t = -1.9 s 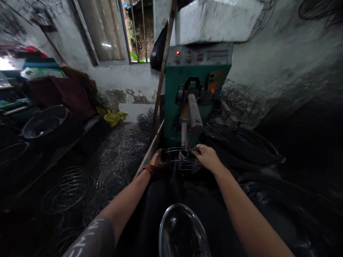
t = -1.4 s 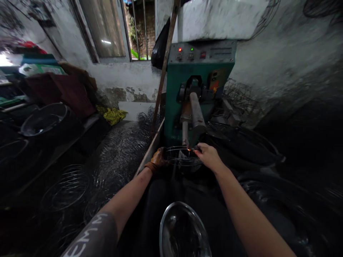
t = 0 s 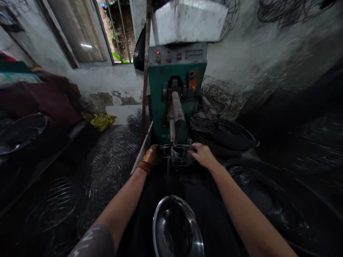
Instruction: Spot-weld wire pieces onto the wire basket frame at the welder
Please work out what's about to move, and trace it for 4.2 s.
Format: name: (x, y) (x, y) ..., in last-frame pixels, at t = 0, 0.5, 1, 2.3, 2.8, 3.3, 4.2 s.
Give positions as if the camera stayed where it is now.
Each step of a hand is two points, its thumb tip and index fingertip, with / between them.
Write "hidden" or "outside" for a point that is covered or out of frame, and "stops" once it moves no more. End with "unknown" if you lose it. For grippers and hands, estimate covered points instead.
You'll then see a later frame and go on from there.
right hand: (189, 150)/(189, 150) (180, 146)/(180, 147) stops

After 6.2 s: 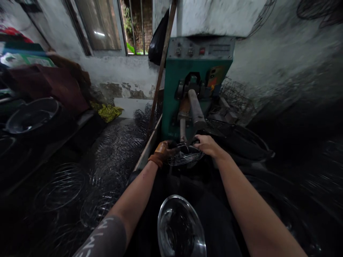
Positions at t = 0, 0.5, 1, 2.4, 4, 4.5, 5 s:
round wire basket frame: (184, 155) (185, 157) (186, 157) (191, 161) (203, 174) (183, 167) (157, 189)
right hand: (195, 145)/(192, 141) (194, 145)/(191, 141) (195, 146)/(192, 143) (210, 161)/(208, 166) unknown

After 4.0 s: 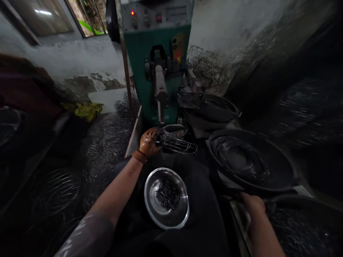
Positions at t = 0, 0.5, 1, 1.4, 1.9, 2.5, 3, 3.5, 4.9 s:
round wire basket frame: (177, 143) (157, 142) (130, 163) (132, 167) (135, 167) (137, 166) (136, 169) (139, 167) (141, 167)
dark metal shears: hidden hidden (165, 206) (155, 217) (148, 216) (151, 218) (152, 219) (154, 217) (156, 214)
left hand: (162, 145)/(162, 132) (141, 147)/(141, 137) (119, 167)/(120, 161) (122, 172)/(124, 169) (122, 180)/(125, 178) (123, 179)/(128, 177) (118, 178)/(120, 177) (119, 177)/(121, 177) (130, 175)/(135, 171)

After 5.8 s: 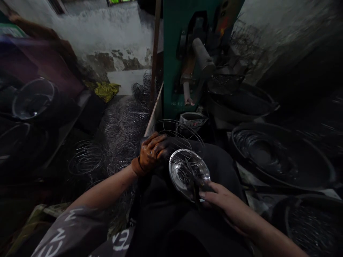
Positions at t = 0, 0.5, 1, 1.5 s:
round wire basket frame: (181, 141) (182, 132) (191, 130) (204, 135)
dark metal shears: (197, 186) (221, 182) hidden hidden
left hand: (165, 151)/(168, 147) (163, 139)/(162, 124) (168, 133)/(168, 115) (187, 136)/(191, 118)
right hand: (197, 190)/(189, 186) (228, 179)/(220, 174) unknown

